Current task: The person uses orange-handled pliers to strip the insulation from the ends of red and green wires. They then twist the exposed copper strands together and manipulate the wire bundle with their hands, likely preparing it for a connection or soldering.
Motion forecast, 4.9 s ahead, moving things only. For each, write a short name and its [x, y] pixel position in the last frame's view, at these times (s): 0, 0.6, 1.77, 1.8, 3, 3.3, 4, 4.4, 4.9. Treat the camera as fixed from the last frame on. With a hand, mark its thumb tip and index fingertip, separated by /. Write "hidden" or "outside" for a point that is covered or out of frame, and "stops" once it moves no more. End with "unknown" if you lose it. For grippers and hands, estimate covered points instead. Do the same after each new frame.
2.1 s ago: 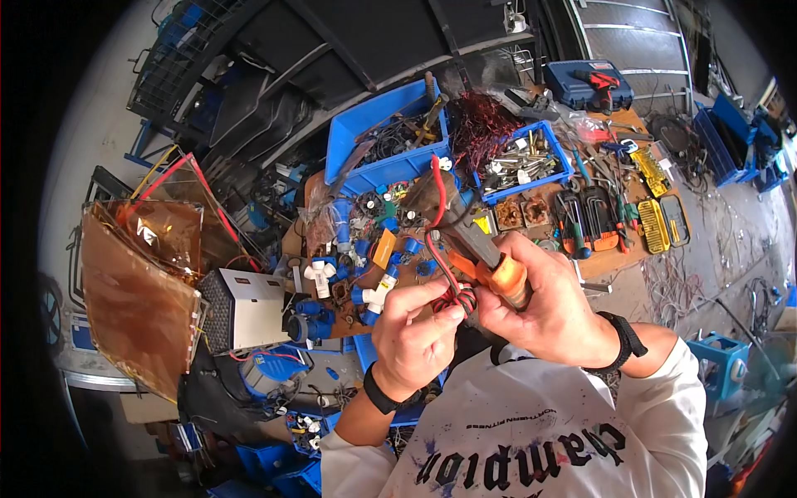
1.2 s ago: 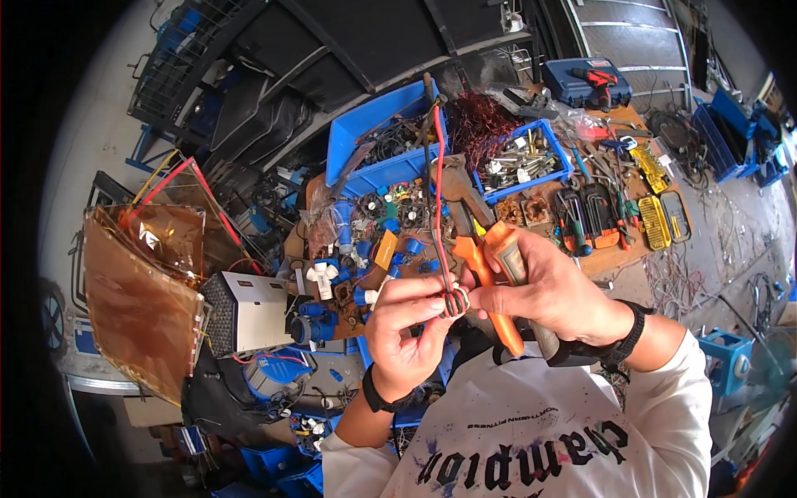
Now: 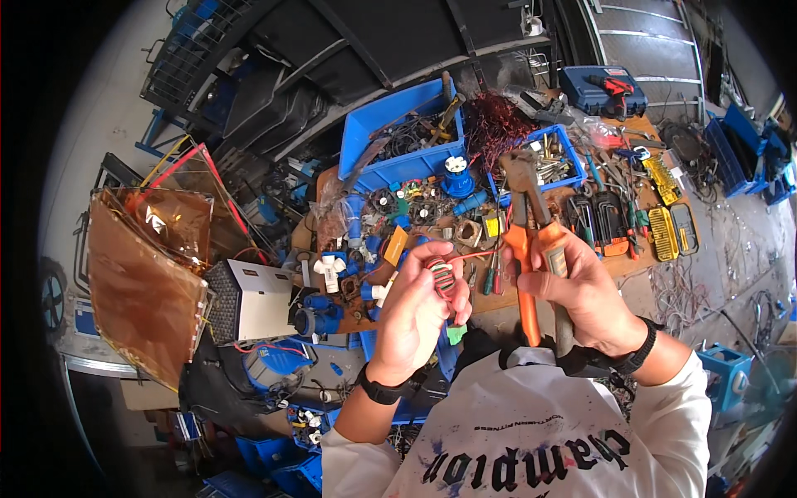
orange-handled pliers: [533, 237] [422, 232] [332, 237] [329, 238] [385, 282] [381, 301] [363, 327] [348, 330] [354, 329]
coil of red and black wire on a green ring: [442, 276] [417, 312] hidden hidden [281, 280] [285, 285] [278, 286] [277, 287] [289, 283]
left hand: [421, 271]/[446, 246] [444, 304]/[435, 297] [346, 303]/[343, 286] [345, 304]/[343, 286] [265, 265]/[290, 259] [266, 273]/[292, 269] [263, 288]/[289, 263] [261, 288]/[289, 263] [266, 271]/[300, 268]
right hand: [522, 279]/[532, 258] [406, 292]/[415, 255] [340, 312]/[330, 272] [339, 311]/[329, 271] [423, 361]/[368, 317] [414, 369]/[363, 316] [394, 391]/[360, 337] [377, 390]/[350, 335] [373, 380]/[359, 336]

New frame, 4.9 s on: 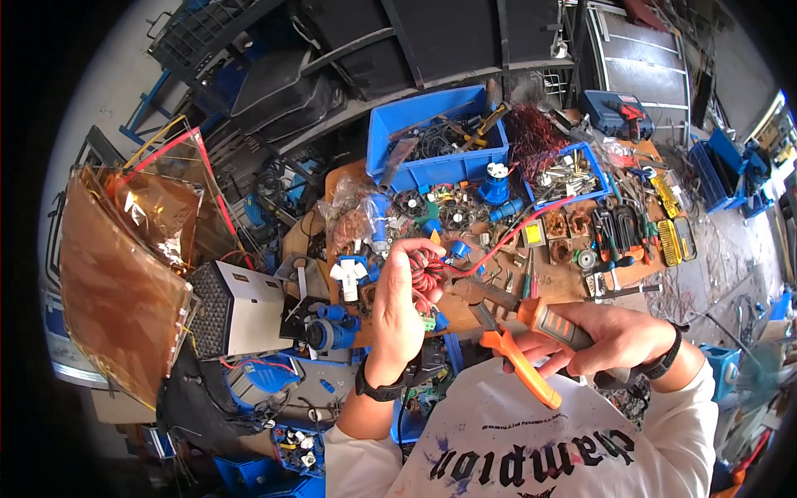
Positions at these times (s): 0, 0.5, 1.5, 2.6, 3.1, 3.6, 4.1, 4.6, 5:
orange-handled pliers: [514, 324] [517, 321] [529, 327] [548, 310] [551, 303] [551, 305] [558, 304] [566, 315] [552, 330]
coil of red and black wire on a green ring: [425, 270] [438, 271] [442, 269] [454, 285] [465, 297] [471, 317] [481, 323] [469, 306] [466, 300]
left hand: [392, 252]/[435, 252] [423, 256]/[450, 253] [452, 285]/[443, 246] [475, 297]/[459, 259] [448, 258]/[475, 305] [462, 260]/[485, 315] [474, 275]/[487, 313] [455, 301]/[480, 294] [461, 293]/[472, 287]
right hand: [557, 374]/[513, 332] [577, 369]/[512, 327] [576, 375]/[527, 337] [578, 359]/[554, 299] [584, 351]/[556, 294] [586, 325]/[582, 309] [589, 326]/[587, 314] [591, 364]/[565, 314] [603, 379]/[559, 351]

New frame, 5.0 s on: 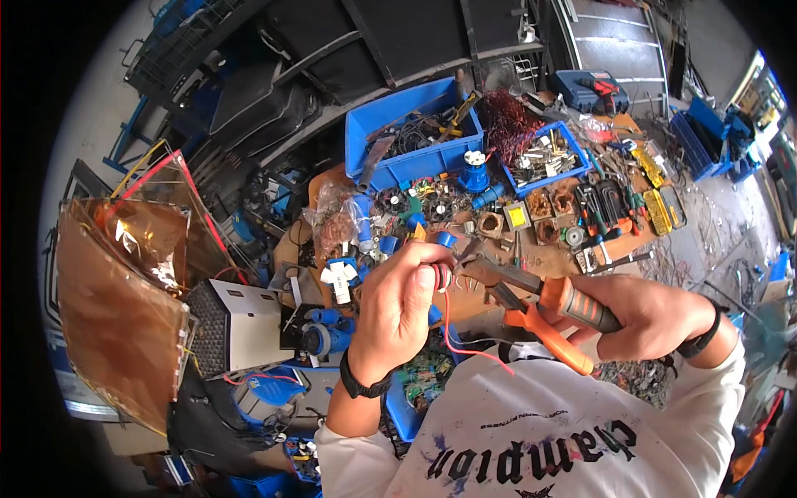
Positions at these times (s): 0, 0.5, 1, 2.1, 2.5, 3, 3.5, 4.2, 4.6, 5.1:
orange-handled pliers: [533, 299] [536, 301] [535, 297] [524, 302] [526, 307] [529, 303] [524, 302] [516, 288] [514, 278] [522, 278]
left hand: [431, 268]/[446, 264] [441, 267]/[441, 265] [445, 265]/[437, 263] [442, 258]/[444, 270] [436, 260]/[446, 273] [436, 259]/[444, 273] [432, 255]/[440, 269] [424, 246]/[428, 264] [415, 238]/[425, 262] [414, 236]/[442, 254]
right hand: [594, 344]/[542, 320] [599, 345]/[576, 333] [600, 346]/[573, 329] [592, 364]/[590, 338] [594, 364]/[588, 339] [594, 360]/[589, 335] [588, 362]/[582, 332] [563, 330]/[569, 306] [564, 305]/[546, 273] [556, 311]/[551, 283]

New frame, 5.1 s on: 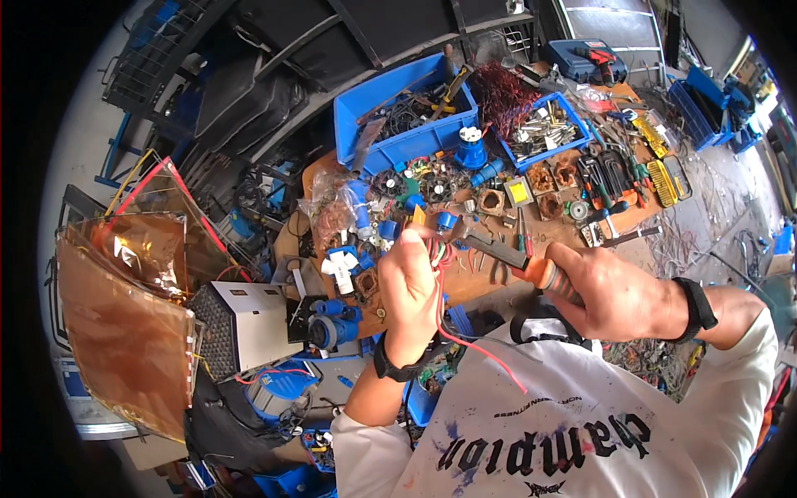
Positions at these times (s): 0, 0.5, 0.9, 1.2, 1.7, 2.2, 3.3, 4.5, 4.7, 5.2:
orange-handled pliers: [528, 265] [530, 259] [537, 241] [536, 232] [537, 233] [654, 202] [698, 160] [702, 164] [703, 176] [676, 219]
coil of red and black wire on a green ring: [437, 251] [437, 246] [429, 239] [425, 240] [430, 239] [578, 212] [606, 175] [651, 174] [651, 168] [640, 171]
left hand: [407, 229]/[440, 244] [410, 229]/[440, 244] [401, 222]/[433, 239] [396, 224]/[431, 239] [394, 220]/[441, 231] [548, 182]/[577, 205] [576, 140]/[611, 173] [642, 138]/[644, 178] [650, 138]/[641, 176] [643, 132]/[627, 178]
right hand: [566, 300]/[560, 270] [570, 299]/[550, 266] [558, 289]/[566, 266] [554, 287]/[549, 268] [560, 306]/[545, 272] [676, 273]/[677, 250] [700, 225]/[700, 165] [695, 211]/[698, 175] [703, 234]/[709, 216] [695, 269]/[696, 261]

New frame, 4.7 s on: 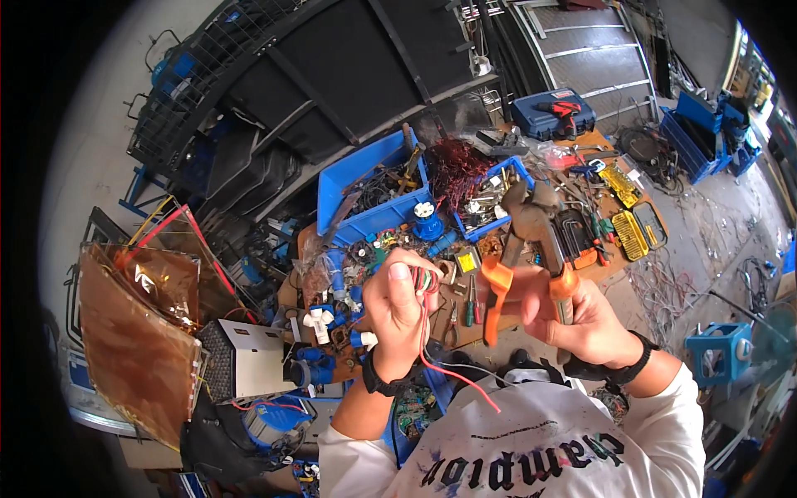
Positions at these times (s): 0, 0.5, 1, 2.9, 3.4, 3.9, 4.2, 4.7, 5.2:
orange-handled pliers: [530, 268] [498, 314] [503, 327] [510, 335] [510, 327] stops
coil of red and black wire on a green ring: [423, 279] [422, 280] [433, 286] [443, 306] [441, 300] stops
left hand: [396, 261]/[433, 282] [405, 252]/[423, 284] [432, 258]/[422, 286] [435, 278]/[425, 309] [431, 274]/[425, 305] [430, 270]/[428, 297] [427, 271]/[429, 297] [434, 277]/[428, 303] [434, 275]/[428, 300]
right hand: [528, 329]/[523, 313] [527, 362]/[519, 356] [533, 371]/[516, 367] [542, 379]/[539, 372] [540, 370]/[548, 357] [541, 361]/[548, 345] [542, 360]/[560, 351] stops

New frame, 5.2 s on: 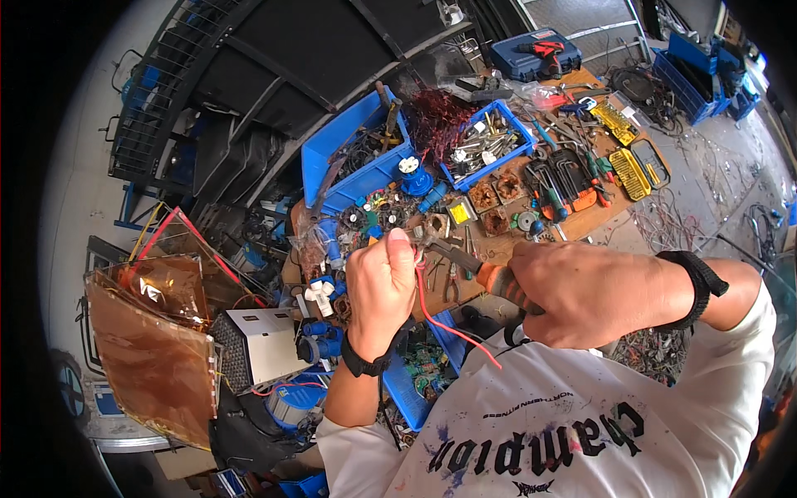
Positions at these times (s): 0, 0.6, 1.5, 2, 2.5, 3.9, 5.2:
orange-handled pliers: [491, 274] [489, 267] [480, 264] [482, 257] [481, 251] [479, 254] [501, 210]
coil of red and black wire on a green ring: [416, 254] [413, 253] [399, 257] [398, 253] [399, 250] [395, 243] [395, 258]
left hand: [401, 229]/[403, 257] [396, 230]/[398, 260] [377, 234]/[389, 261] [372, 231]/[390, 255] [374, 225]/[393, 253] [368, 222]/[388, 245] [361, 240]/[408, 259]
right hand: [537, 318]/[550, 304] [536, 305]/[539, 287] [519, 291]/[511, 266] [517, 288]/[511, 251] [545, 280]/[511, 234] [504, 277]/[492, 246] [493, 249]/[494, 258]

